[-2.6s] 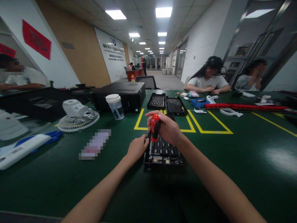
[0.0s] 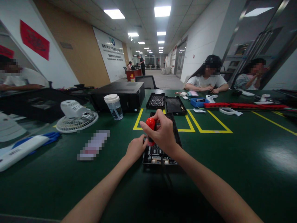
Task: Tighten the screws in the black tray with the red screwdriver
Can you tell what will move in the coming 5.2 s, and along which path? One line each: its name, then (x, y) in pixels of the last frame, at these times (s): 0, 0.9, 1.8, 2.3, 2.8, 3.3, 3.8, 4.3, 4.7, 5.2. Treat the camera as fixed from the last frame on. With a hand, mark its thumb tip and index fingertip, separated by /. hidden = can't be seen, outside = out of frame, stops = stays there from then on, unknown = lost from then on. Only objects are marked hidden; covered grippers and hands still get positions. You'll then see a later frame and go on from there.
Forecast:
right hand: (142, 123)/(154, 124) (146, 120)/(156, 124) (157, 116)/(150, 118) (156, 123)/(146, 122) (155, 125)/(149, 121) (152, 127)/(151, 121) (148, 128)/(154, 122) (147, 125)/(155, 123) (145, 124)/(155, 123) (145, 122)/(155, 125)

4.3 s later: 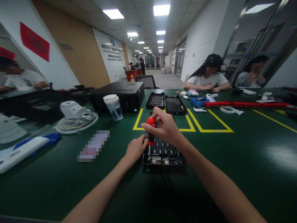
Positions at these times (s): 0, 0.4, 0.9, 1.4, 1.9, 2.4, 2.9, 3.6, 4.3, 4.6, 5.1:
right hand: (145, 126)/(153, 123) (143, 124)/(154, 123) (143, 122)/(153, 125) (148, 119)/(157, 122) (148, 118)/(147, 115) (154, 118)/(147, 120) (154, 122)/(146, 121) (148, 127)/(143, 123) (145, 130)/(145, 123) (144, 131)/(146, 123) (143, 129)/(151, 122)

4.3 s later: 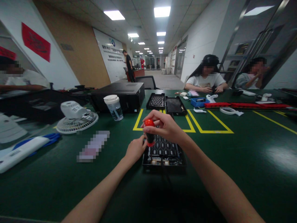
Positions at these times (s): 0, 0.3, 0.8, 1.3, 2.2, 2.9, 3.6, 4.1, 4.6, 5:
right hand: (145, 131)/(146, 124) (144, 132)/(147, 124) (144, 130)/(151, 123) (141, 128)/(154, 124) (140, 124)/(153, 121) (148, 121)/(154, 119) (151, 121)/(153, 125) (153, 119)/(147, 123) (154, 119)/(148, 124) (151, 121)/(146, 125)

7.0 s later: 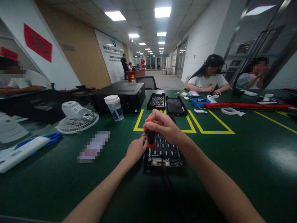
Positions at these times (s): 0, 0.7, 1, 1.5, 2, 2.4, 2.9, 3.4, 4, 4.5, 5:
right hand: (148, 125)/(152, 124) (145, 123)/(153, 124) (146, 122)/(155, 124) (147, 121)/(158, 126) (148, 121)/(156, 126) (152, 118)/(160, 124) (150, 118)/(147, 122) (158, 118)/(151, 123) (156, 120)/(151, 124) (155, 121)/(151, 124) (154, 123)/(152, 124)

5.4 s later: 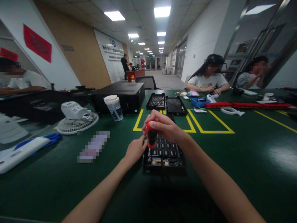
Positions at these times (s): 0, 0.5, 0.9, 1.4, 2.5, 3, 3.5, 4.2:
right hand: (151, 124)/(151, 124) (149, 126)/(151, 125) (146, 127)/(153, 126) (145, 126)/(154, 125) (145, 123)/(154, 127) (144, 123)/(150, 126) (146, 121)/(153, 125) (148, 121)/(146, 125)

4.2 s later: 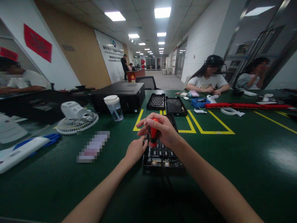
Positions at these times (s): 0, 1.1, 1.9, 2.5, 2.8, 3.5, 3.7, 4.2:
red and black screwdriver: (154, 136) (150, 140) (150, 140) (150, 140) (150, 139) stops
right hand: (148, 121)/(147, 125) (152, 123)/(147, 127) (150, 126)/(150, 124) (146, 127)/(150, 126) (147, 126)/(152, 125) (145, 125)/(153, 125) (144, 125)/(152, 125) (146, 121)/(156, 125)

